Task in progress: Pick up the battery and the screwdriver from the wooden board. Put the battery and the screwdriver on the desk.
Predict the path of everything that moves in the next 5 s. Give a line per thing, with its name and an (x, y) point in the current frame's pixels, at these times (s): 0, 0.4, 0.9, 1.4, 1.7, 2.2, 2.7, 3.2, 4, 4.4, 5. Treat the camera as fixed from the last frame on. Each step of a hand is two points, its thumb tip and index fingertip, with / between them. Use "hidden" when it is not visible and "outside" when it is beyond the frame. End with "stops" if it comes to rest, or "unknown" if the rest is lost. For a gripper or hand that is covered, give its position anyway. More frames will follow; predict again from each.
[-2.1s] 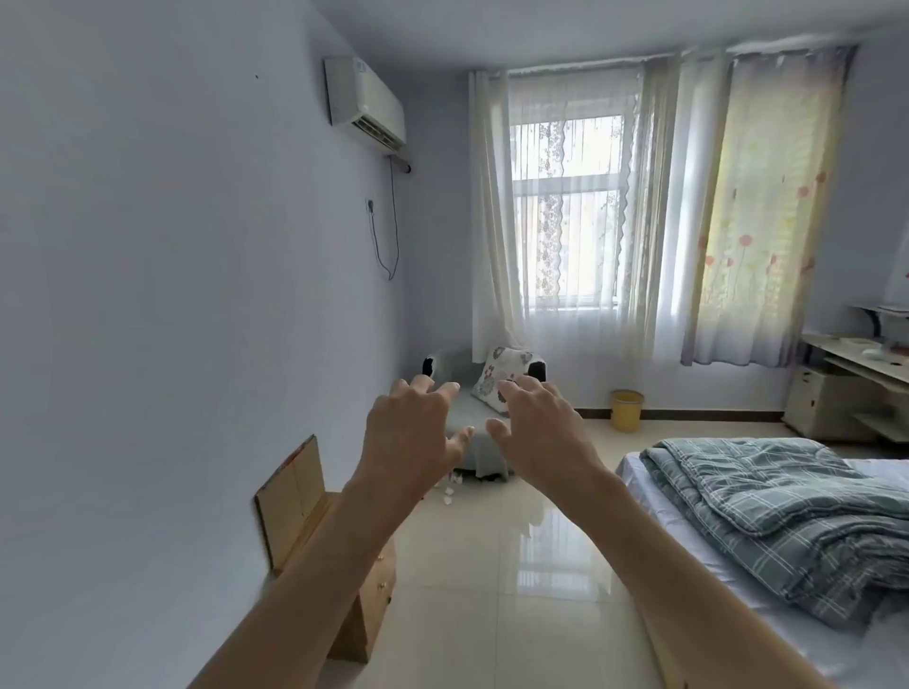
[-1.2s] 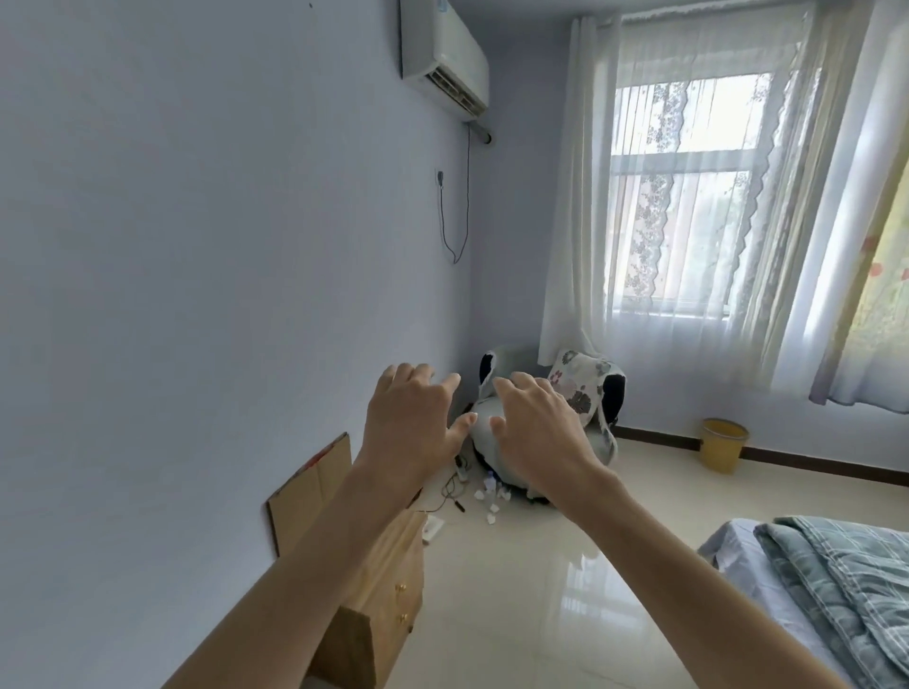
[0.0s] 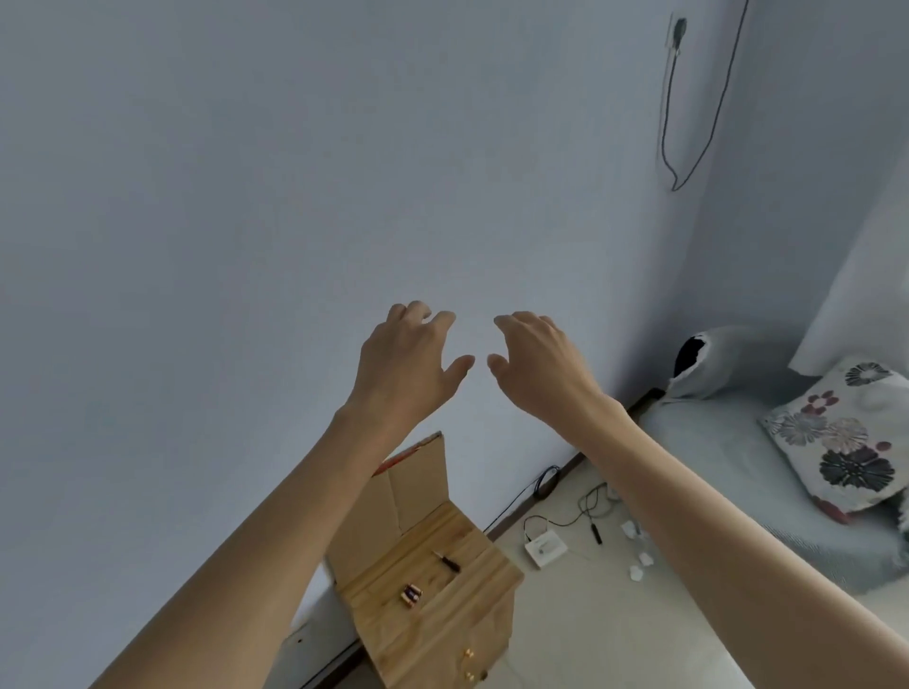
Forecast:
bunch of batteries: (411, 595) (411, 595) (411, 595) (411, 595) (411, 595) (413, 599) (415, 599) (413, 597) (417, 485) (517, 405) outside
small black screwdriver: (447, 561) (447, 561) (447, 561) (447, 561) (447, 561) (446, 562) (446, 563) (447, 564) (457, 471) (571, 416) outside
left hand: (473, 351)/(449, 308) (417, 354)/(401, 324) (400, 435)/(389, 416) (414, 551)/(398, 541) (425, 592)/(407, 574) (429, 598)/(413, 587) (427, 598)/(412, 592) (425, 596)/(412, 591) (432, 488)/(421, 476) (535, 414)/(527, 402) outside
right hand: (501, 349)/(508, 332) (443, 339)/(451, 326) (429, 421)/(431, 408) (436, 532)/(438, 524) (441, 560)/(445, 550) (441, 568)/(448, 560) (446, 564)/(451, 562) (452, 565)/(453, 565) (455, 470)/(452, 464) (567, 413)/(567, 408) outside

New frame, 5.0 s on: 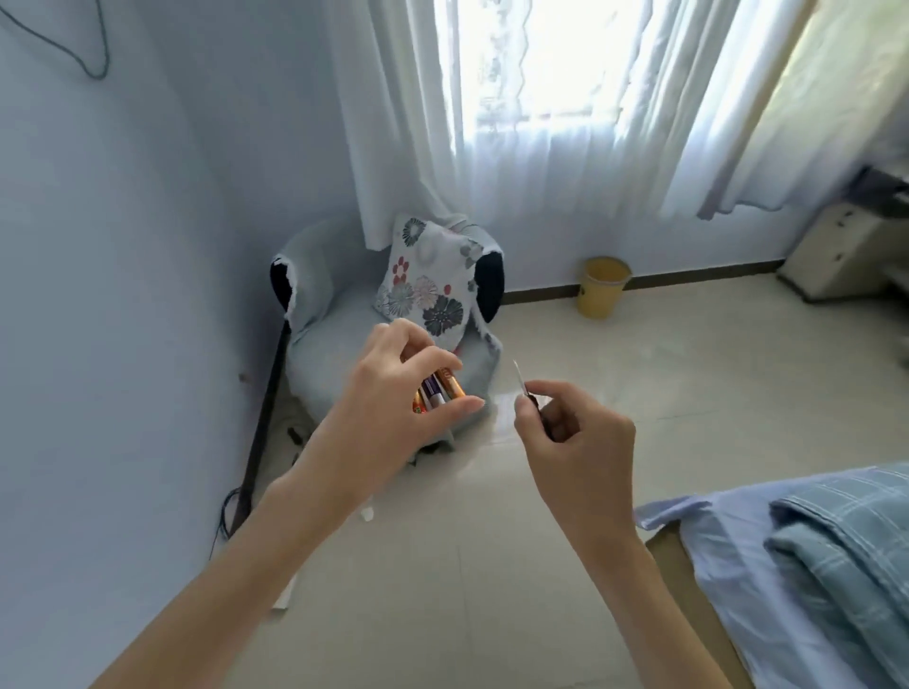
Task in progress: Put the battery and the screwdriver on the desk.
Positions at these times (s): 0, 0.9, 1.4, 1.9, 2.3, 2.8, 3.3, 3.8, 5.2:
bunch of batteries: (438, 389) (810, 139) (891, 114) outside outside outside outside outside outside
small black screwdriver: (531, 398) (887, 161) outside outside outside outside outside outside outside
left hand: (480, 401)/(453, 368) (823, 166)/(811, 159) (904, 134)/(897, 129) outside outside outside outside outside outside
right hand: (524, 399)/(520, 395) (873, 186)/(866, 187) outside outside outside outside outside outside outside

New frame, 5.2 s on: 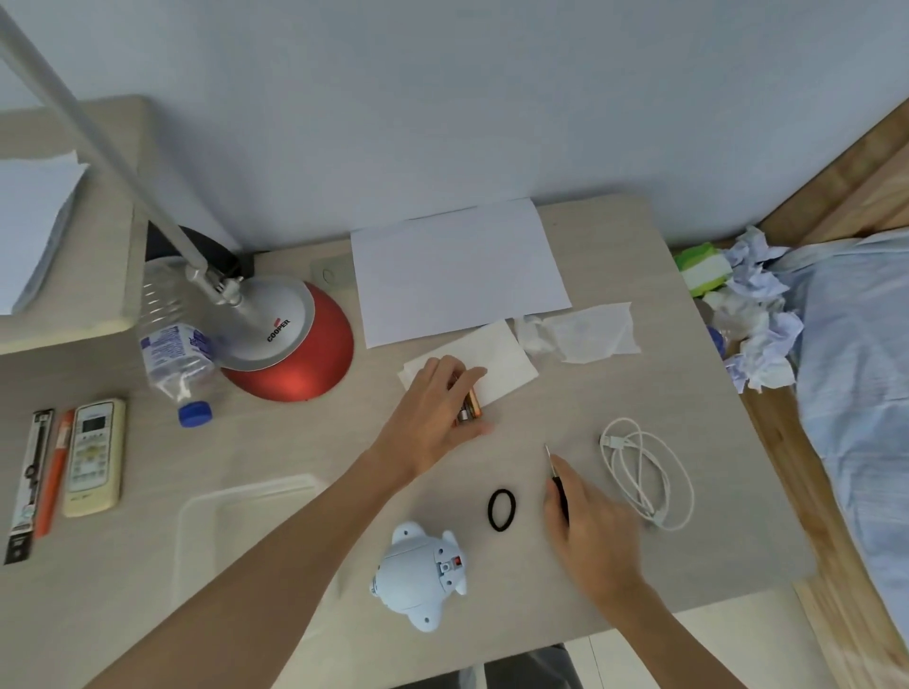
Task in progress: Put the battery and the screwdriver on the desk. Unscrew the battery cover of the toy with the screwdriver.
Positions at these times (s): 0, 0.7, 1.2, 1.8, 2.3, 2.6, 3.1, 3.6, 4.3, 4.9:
small black screwdriver: (558, 486) (559, 484) (567, 481) (538, 509) (520, 513) stops
pale blue animal toy: (419, 575) (419, 575) (434, 555) (466, 513) stops
pale blue battery cover: (413, 577) (413, 577) (431, 559) (461, 512) stops
left hand: (488, 424)/(480, 370) (476, 636)/(435, 521) (455, 588)/(438, 515) (472, 545)/(472, 483) (478, 546)/(476, 486) (478, 547)/(476, 487) (479, 546)/(475, 484) (481, 548)/(477, 488) (483, 548)/(473, 481) (485, 546)/(475, 480)
right hand: (556, 487)/(557, 459) (556, 484)/(560, 457) (567, 474)/(564, 447) (536, 502)/(522, 501) (521, 509)/(505, 511) (523, 507)/(508, 507) (513, 505)/(518, 488) (502, 504)/(526, 499) (514, 509)/(520, 483) (511, 505)/(523, 495)

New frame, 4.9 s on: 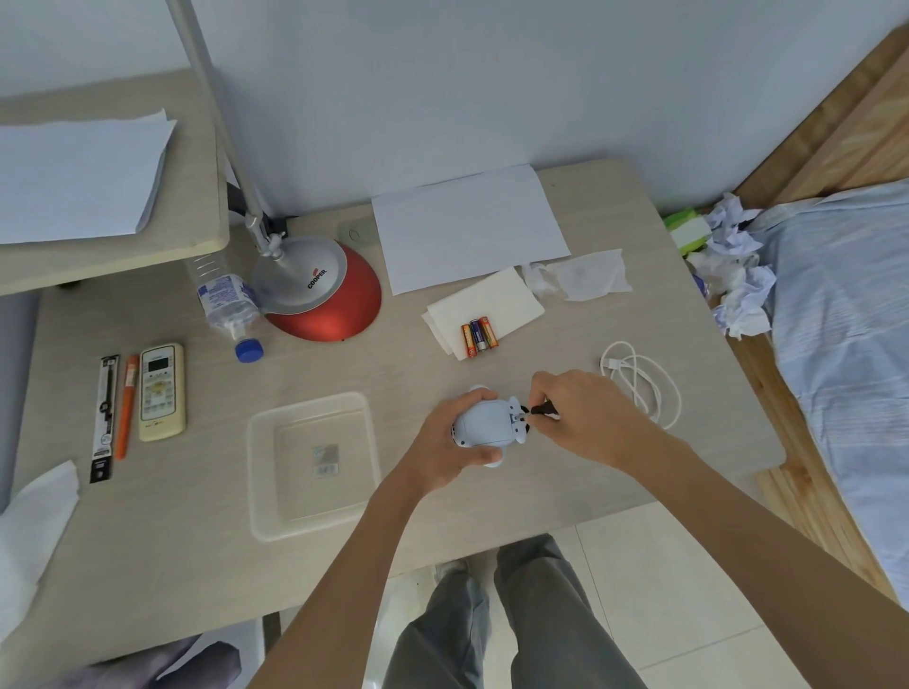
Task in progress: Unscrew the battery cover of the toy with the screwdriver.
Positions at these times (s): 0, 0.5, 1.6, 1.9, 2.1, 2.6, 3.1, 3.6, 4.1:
small black screwdriver: (540, 409) (540, 412) (539, 419) (556, 391) (569, 366) (567, 388) (568, 398) stops
left hand: (508, 449)/(496, 398) (509, 451)/(494, 397) (507, 450)/(493, 398) (507, 452)/(493, 397) (506, 452)/(494, 398) (506, 451)/(492, 397) (507, 451)/(491, 398) (505, 455)/(489, 399) (468, 450)/(508, 411)
right hand: (528, 410)/(538, 402) (535, 412)/(536, 403) (535, 412)/(547, 416) (545, 383)/(557, 393) (573, 364)/(573, 377) (575, 392)/(576, 406) (569, 399)/(578, 413) (511, 451)/(494, 406) (497, 445)/(490, 410)

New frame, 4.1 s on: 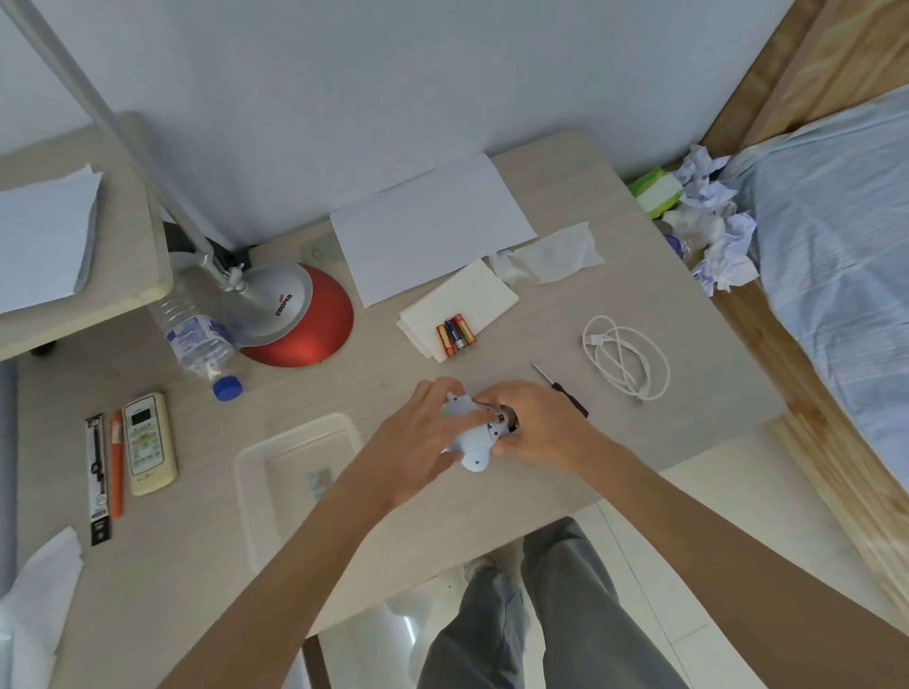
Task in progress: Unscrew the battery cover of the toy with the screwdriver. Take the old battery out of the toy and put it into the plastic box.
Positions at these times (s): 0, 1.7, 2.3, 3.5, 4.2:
pale blue battery cover: (466, 428) (442, 427) (321, 508) hidden (381, 554)
red AA battery: hidden (471, 412) (453, 417) (460, 410) hidden
left hand: (461, 452)/(493, 406) (450, 448)/(465, 406) (331, 541)/(337, 483) (458, 470)/(469, 421) (463, 451)/(483, 403)

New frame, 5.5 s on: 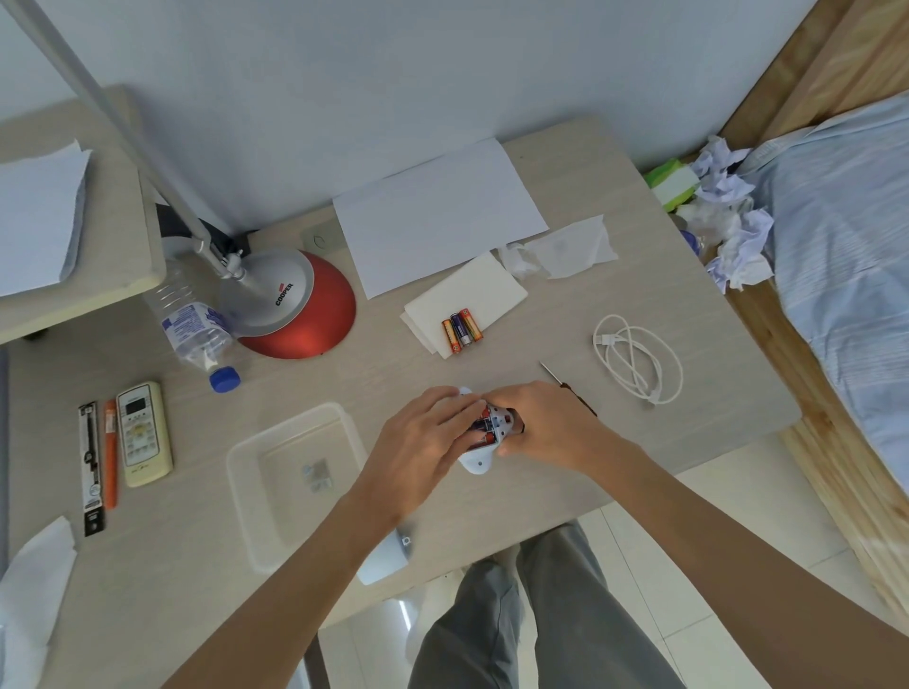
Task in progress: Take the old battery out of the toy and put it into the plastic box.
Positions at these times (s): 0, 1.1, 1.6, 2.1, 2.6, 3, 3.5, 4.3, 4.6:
red AA battery: (480, 416) (316, 454) (318, 474) (294, 448) stops
left hand: (473, 428)/(477, 401) (340, 456)/(337, 437) (334, 474)/(335, 463) (420, 446)/(400, 405) (487, 469)/(461, 403) (485, 468)/(465, 397) (490, 462)/(468, 397) (468, 439)/(466, 418) (453, 429)/(456, 412)
right hand: (493, 441)/(481, 412) (495, 444)/(483, 418) (493, 444)/(480, 415) (496, 444)/(483, 414) (501, 455)/(474, 404) (504, 450)/(464, 412) (495, 451)/(455, 418) (492, 443)/(483, 398) (492, 443)/(482, 395)

